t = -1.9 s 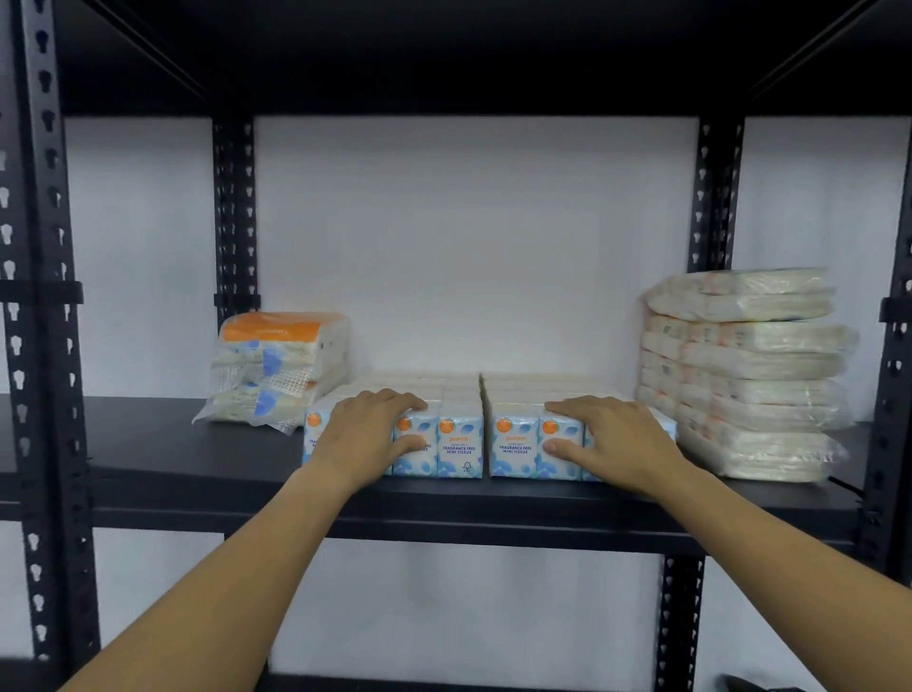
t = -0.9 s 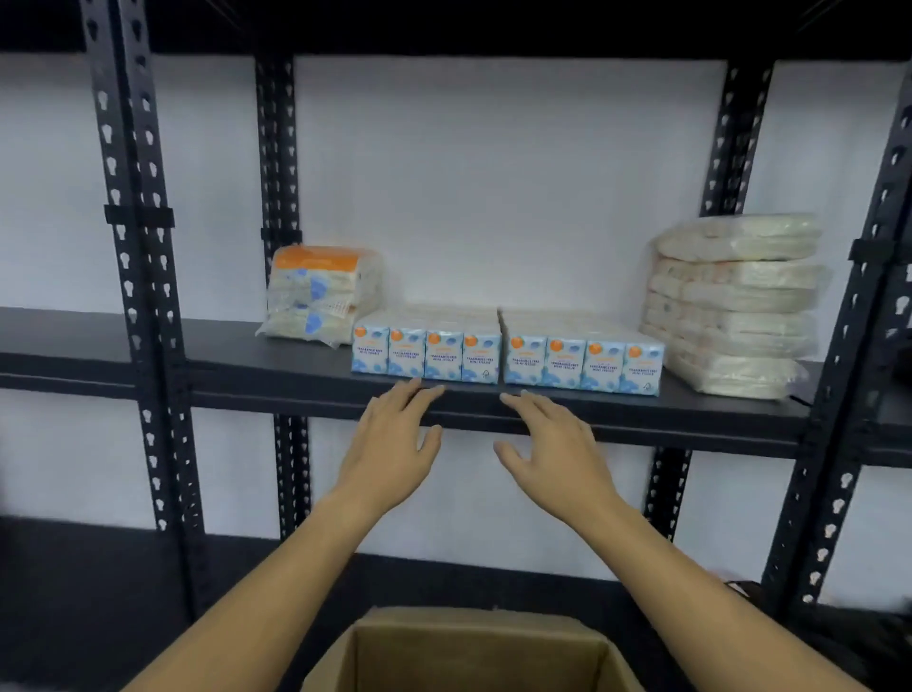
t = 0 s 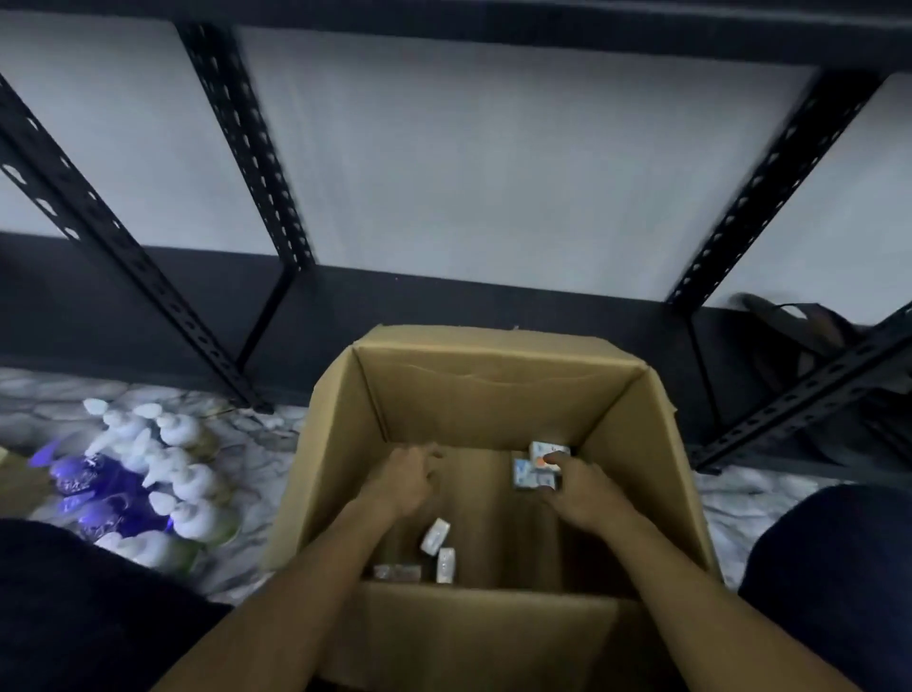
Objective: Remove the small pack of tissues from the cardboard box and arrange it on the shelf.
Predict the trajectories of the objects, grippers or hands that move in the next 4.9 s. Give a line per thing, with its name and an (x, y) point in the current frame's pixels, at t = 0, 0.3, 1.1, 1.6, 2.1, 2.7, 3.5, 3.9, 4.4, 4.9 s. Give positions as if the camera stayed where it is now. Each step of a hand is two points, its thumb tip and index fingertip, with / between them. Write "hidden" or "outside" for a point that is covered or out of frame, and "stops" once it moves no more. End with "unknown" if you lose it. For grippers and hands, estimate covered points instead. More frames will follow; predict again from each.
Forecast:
small blue tissue pack: (435, 537) (435, 537) (446, 562) (452, 538) (464, 486) (439, 368) outside outside outside outside
small blue tissue pack: (446, 565) (446, 565) (441, 581) (441, 529) (438, 475) (384, 373) hidden outside outside outside
small blue tissue pack: (549, 454) (549, 454) (548, 448) (538, 478) (523, 468) (504, 351) outside outside outside hidden
left hand: (433, 469)/(445, 452) (431, 525)/(438, 504) (447, 578)/(451, 555) (449, 547)/(450, 530) (454, 497)/(455, 476) (423, 367)/(425, 342) outside outside outside outside
right hand: (540, 489)/(544, 460) (502, 536)/(506, 512) (531, 496)/(533, 453) (542, 494)/(543, 476) (514, 478)/(533, 462) (476, 358)/(504, 324) outside outside outside outside

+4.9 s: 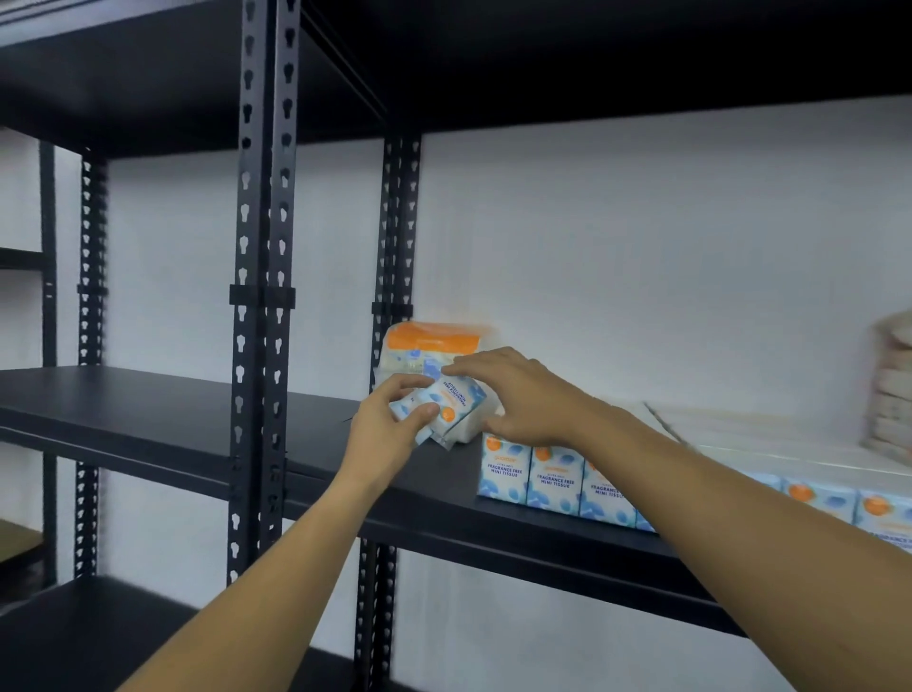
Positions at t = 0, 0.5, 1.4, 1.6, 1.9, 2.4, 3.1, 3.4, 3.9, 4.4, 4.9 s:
small blue tissue pack: (453, 402) (464, 390) (455, 403) (454, 404) (454, 404) (447, 406) (447, 422) (448, 444) (452, 457) stops
small blue tissue pack: (413, 411) (409, 413) (412, 452) (417, 452) (415, 451) (403, 435) (422, 448) (414, 452) (415, 451) (420, 450) (424, 450)
left hand: (434, 403)/(431, 382) (416, 415)/(412, 375) (400, 411)/(404, 404) (418, 446)/(408, 437) (411, 455)/(409, 435) (405, 385)/(387, 412) (436, 453)/(416, 437) (418, 457)/(414, 441) (412, 455)/(413, 438) (414, 446)/(418, 431) (410, 439)/(420, 426)
right hand: (479, 415)/(445, 360) (463, 409)/(456, 361) (441, 410)/(465, 389) (441, 413)/(467, 391) (442, 413)/(464, 385) (455, 419)/(465, 399) (446, 413)/(470, 409) (442, 423)/(467, 426) (461, 462)/(467, 443) (466, 457)/(471, 435) (474, 452)/(474, 430)

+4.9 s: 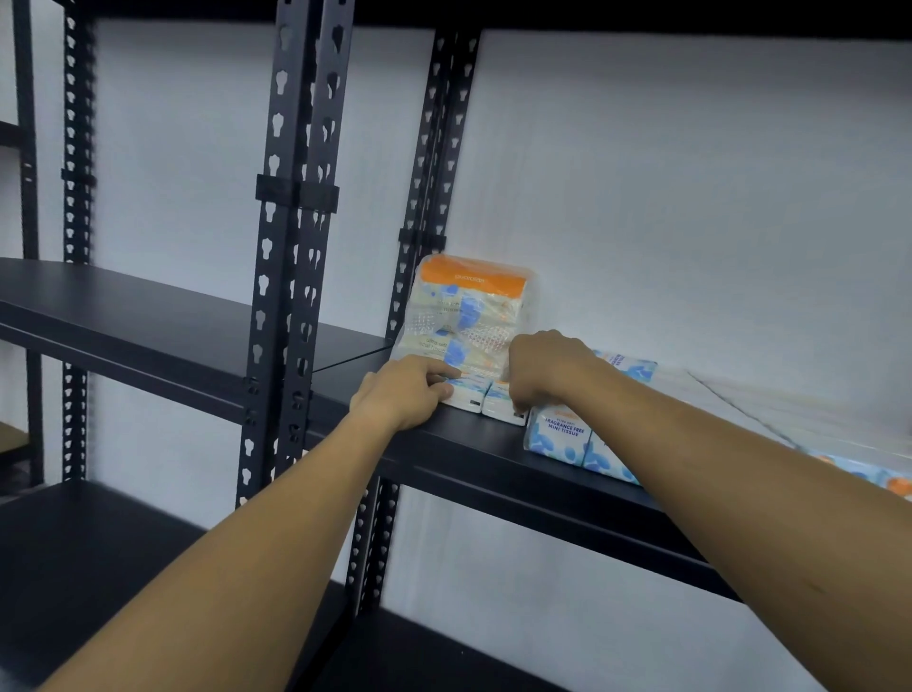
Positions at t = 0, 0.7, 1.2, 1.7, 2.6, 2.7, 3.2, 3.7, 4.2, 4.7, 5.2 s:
small blue tissue pack: (631, 368) (631, 368) (640, 380) (631, 379) (471, 402) (464, 408) (457, 410) stops
left hand: (448, 380)/(456, 368) (466, 348)/(486, 342) (651, 349)/(602, 344) (649, 376)/(597, 351) (464, 405)/(470, 379) (457, 411)/(465, 387) (443, 409)/(460, 393) (443, 407)/(460, 389) (439, 387)/(459, 374) (523, 527)/(556, 499) outside
right hand: (519, 403)/(521, 379) (606, 320)/(589, 333) (674, 388)/(663, 397) (692, 396)/(669, 417) (583, 364)/(572, 364) (570, 361)/(564, 365) (570, 368)/(559, 370) (567, 368)/(560, 370) (571, 365)/(564, 353) (627, 527)/(610, 472) outside

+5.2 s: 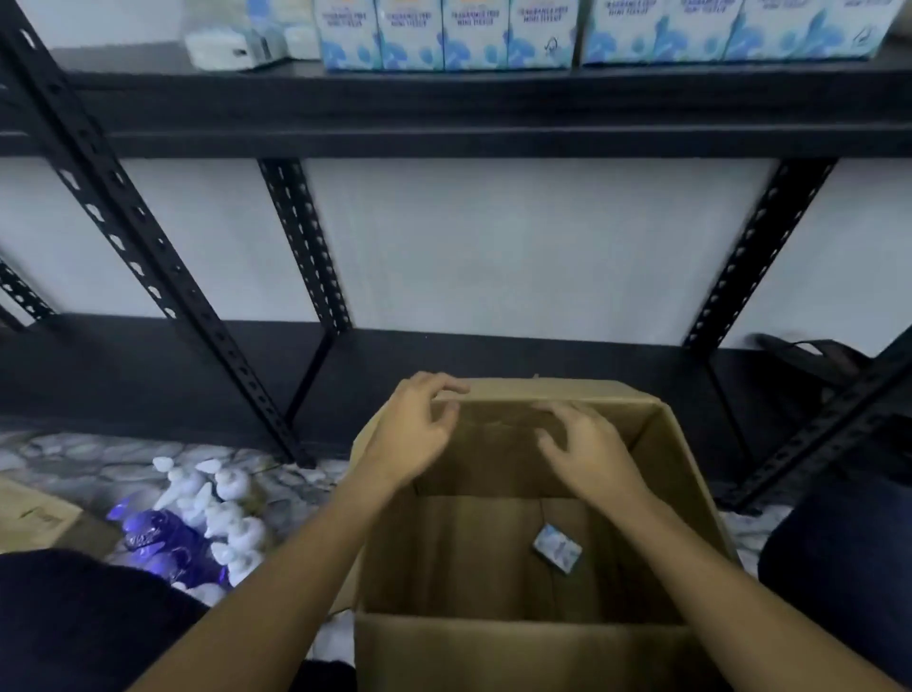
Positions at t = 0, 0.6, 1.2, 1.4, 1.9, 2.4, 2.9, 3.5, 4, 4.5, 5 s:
small blue tissue pack: (557, 548) (557, 548) (543, 560) (541, 561) (523, 614) (512, 626) (519, 612) (517, 480) (512, 352) (323, 74) outside
small blue tissue pack: hidden (446, 630) (455, 632) (456, 632) (453, 637) (455, 632) (463, 600) (463, 496) (423, 374) (203, 127) outside
left hand: (453, 404)/(469, 392) (458, 573)/(468, 568) (459, 643)/(456, 621) (459, 643)/(455, 623) (447, 642)/(452, 629) (453, 637)/(452, 624) (458, 609)/(462, 598) (456, 504)/(460, 489) (422, 387)/(415, 340) (238, 158)/(219, 122) outside
right hand: (537, 432)/(533, 407) (558, 554)/(564, 535) (537, 581)/(553, 557) (538, 571)/(551, 541) (532, 594)/(529, 593) (509, 602)/(518, 607) (520, 614)/(516, 603) (525, 502)/(521, 476) (518, 381)/(517, 350) (336, 126)/(342, 73) (234, 23)/outside

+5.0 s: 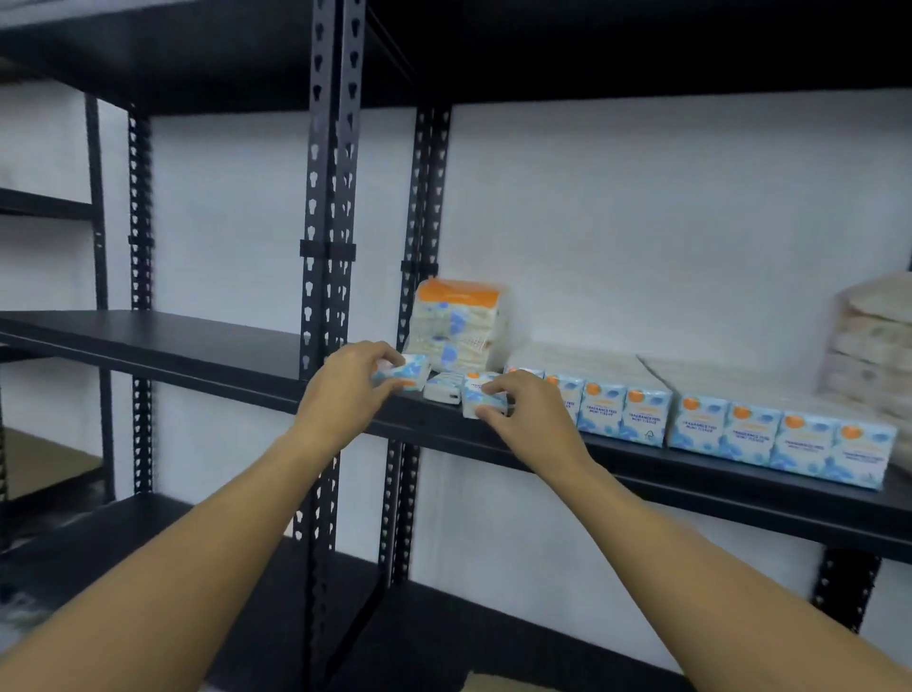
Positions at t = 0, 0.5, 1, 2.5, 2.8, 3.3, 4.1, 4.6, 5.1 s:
small blue tissue pack: (405, 371) (419, 366) (422, 371) (470, 318) (466, 347) (477, 375) stops
left hand: (400, 380)/(399, 361) (414, 370)/(415, 356) (421, 373)/(421, 358) (492, 334)/(467, 295) (476, 346)/(473, 334) (488, 382)/(491, 360) (481, 376)/(482, 359) (481, 400)/(467, 346) (467, 399)/(453, 350)
right hand: (479, 405)/(485, 384) (479, 399)/(485, 385) (474, 394)/(484, 380) (485, 312)/(485, 320) (512, 311)/(505, 323) (531, 352)/(534, 361) (534, 352)/(528, 363) stops

